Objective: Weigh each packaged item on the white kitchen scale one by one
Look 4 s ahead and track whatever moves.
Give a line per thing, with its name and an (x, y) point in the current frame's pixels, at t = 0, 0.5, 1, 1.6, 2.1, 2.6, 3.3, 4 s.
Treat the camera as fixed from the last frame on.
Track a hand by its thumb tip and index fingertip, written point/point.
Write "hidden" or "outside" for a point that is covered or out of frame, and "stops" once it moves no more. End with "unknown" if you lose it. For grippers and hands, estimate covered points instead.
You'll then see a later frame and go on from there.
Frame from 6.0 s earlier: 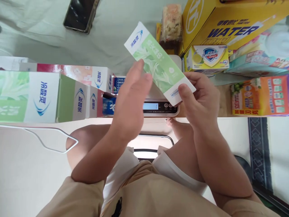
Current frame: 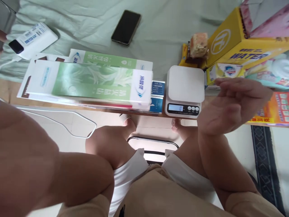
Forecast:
yellow Safeguard soap box: (227, 72) (227, 72) (237, 72) (206, 77) (201, 78) (201, 78) (196, 78) (195, 74)
right hand: (234, 102)/(227, 86) (237, 87)/(260, 72) (233, 90)/(238, 76) (209, 101)/(204, 85) (222, 94)/(213, 85) (202, 94)/(205, 79) (188, 89)/(197, 68) (184, 87)/(200, 67)

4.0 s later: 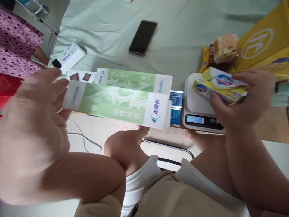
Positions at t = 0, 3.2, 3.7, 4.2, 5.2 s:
yellow Safeguard soap box: (221, 84) (101, 78) (102, 71) stops
white and blue Safeguard soap box: (252, 86) (252, 86) (252, 86) (249, 87) (214, 94)
left hand: (54, 83)/(69, 75) (42, 64)/(83, 59) unknown
right hand: (206, 97)/(228, 76) (94, 70)/(110, 79) outside/(272, 66) (266, 90)/(269, 78) (217, 101)/(234, 78)

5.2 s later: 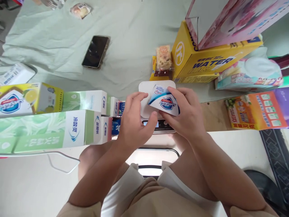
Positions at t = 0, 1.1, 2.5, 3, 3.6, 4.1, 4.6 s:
white and blue Safeguard soap box: (164, 101) (163, 100) hidden outside stops
pastry in clear wrapper: (164, 58) (164, 58) (164, 58) (164, 58) (164, 58) (162, 55) (157, 55)
left hand: (153, 112)/(151, 96) (157, 113)/(146, 90) unknown
right hand: (163, 108)/(167, 88) (166, 113)/(176, 91) unknown

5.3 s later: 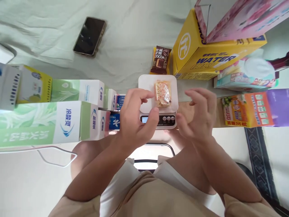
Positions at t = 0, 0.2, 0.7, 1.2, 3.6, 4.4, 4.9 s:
pastry in clear wrapper: (163, 93) (163, 93) (163, 93) (163, 91) (82, 79) stops
brown cocoa wafer packet: (161, 60) (161, 60) (161, 60) (161, 60) (156, 60) (152, 65) (159, 94)
left hand: (157, 108)/(157, 98) (156, 104)/(154, 92) (155, 110)/(154, 87) (177, 123)/(169, 97) unknown
right hand: (171, 114)/(179, 92) (179, 109)/(184, 93) (176, 107)/(180, 92) (167, 106)/(170, 92) (148, 77)/(154, 62) (148, 96)/(151, 86) (166, 117)/(166, 107)

